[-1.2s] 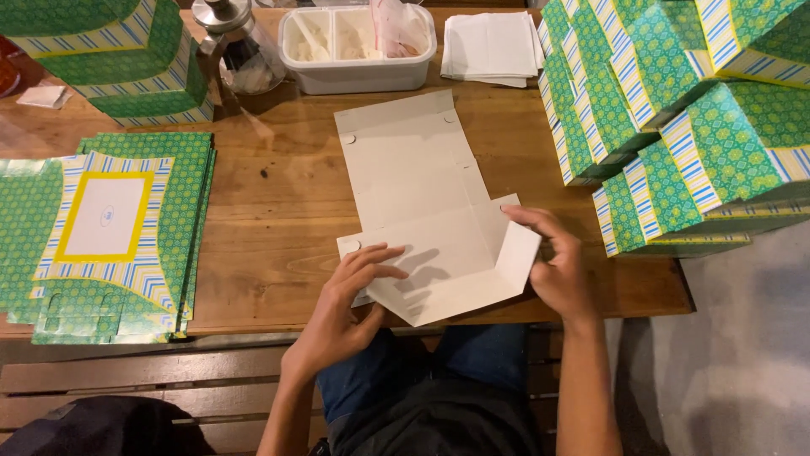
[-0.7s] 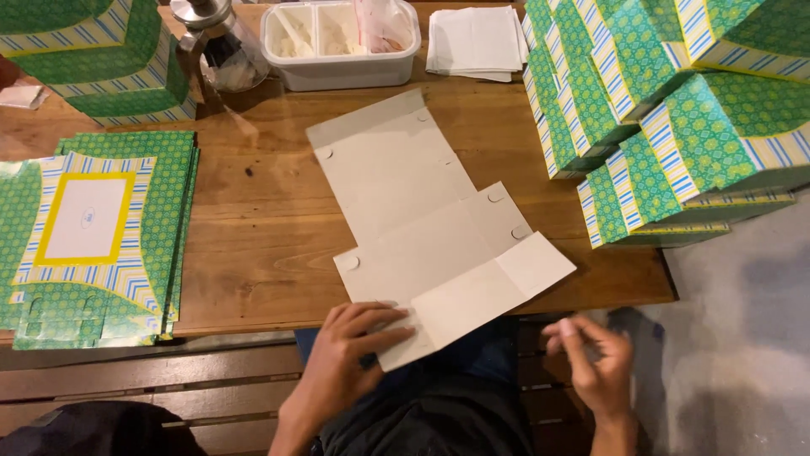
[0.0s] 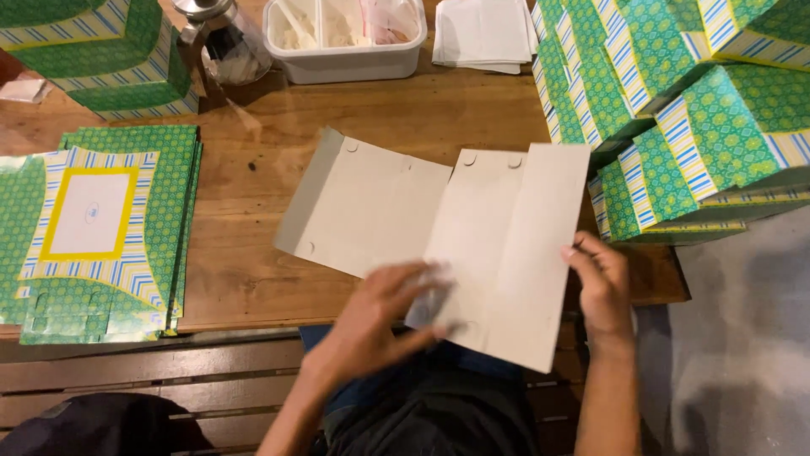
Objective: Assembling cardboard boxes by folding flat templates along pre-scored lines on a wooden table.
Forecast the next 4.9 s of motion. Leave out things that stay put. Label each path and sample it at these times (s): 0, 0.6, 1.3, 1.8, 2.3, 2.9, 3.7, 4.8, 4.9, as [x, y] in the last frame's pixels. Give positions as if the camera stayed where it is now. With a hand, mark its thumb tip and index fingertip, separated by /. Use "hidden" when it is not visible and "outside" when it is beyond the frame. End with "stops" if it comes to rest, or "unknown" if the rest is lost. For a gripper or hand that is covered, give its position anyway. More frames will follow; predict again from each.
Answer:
green patterned cardboard box template: [445, 238] [456, 224] [398, 229] [394, 224] [392, 225] [403, 224] stops
left hand: [450, 335]/[452, 282] [451, 282]/[438, 230] [363, 336]/[373, 332] unknown
right hand: [564, 250]/[556, 257] [549, 159]/[527, 175] [408, 254]/[397, 231] [408, 254]/[394, 233] [406, 255]/[392, 232] [464, 224]/[452, 201] [445, 286]/[442, 246] [413, 160]/[436, 126] [414, 164]/[437, 128]

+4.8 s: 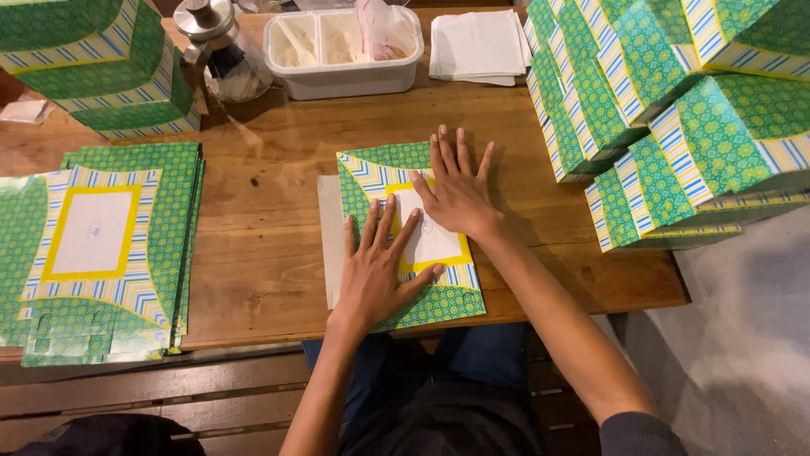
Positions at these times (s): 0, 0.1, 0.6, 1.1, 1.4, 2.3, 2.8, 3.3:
green patterned cardboard box template: [405, 236] [405, 235] [399, 234] [399, 235] [401, 232] [389, 231] [401, 238] [409, 231]
left hand: [443, 269]/[419, 213] [443, 268]/[419, 211] [441, 265]/[416, 211] [441, 267]/[418, 211] [441, 265]/[418, 212] [412, 241]/[381, 203] [392, 232]/[343, 204] [395, 225]/[361, 179]
right hand: [411, 172]/[433, 138] [413, 176]/[434, 141] [436, 261]/[450, 214] [445, 299]/[455, 246] [434, 248]/[445, 205] [435, 258]/[443, 214] [435, 239]/[445, 200] [430, 202]/[440, 167]

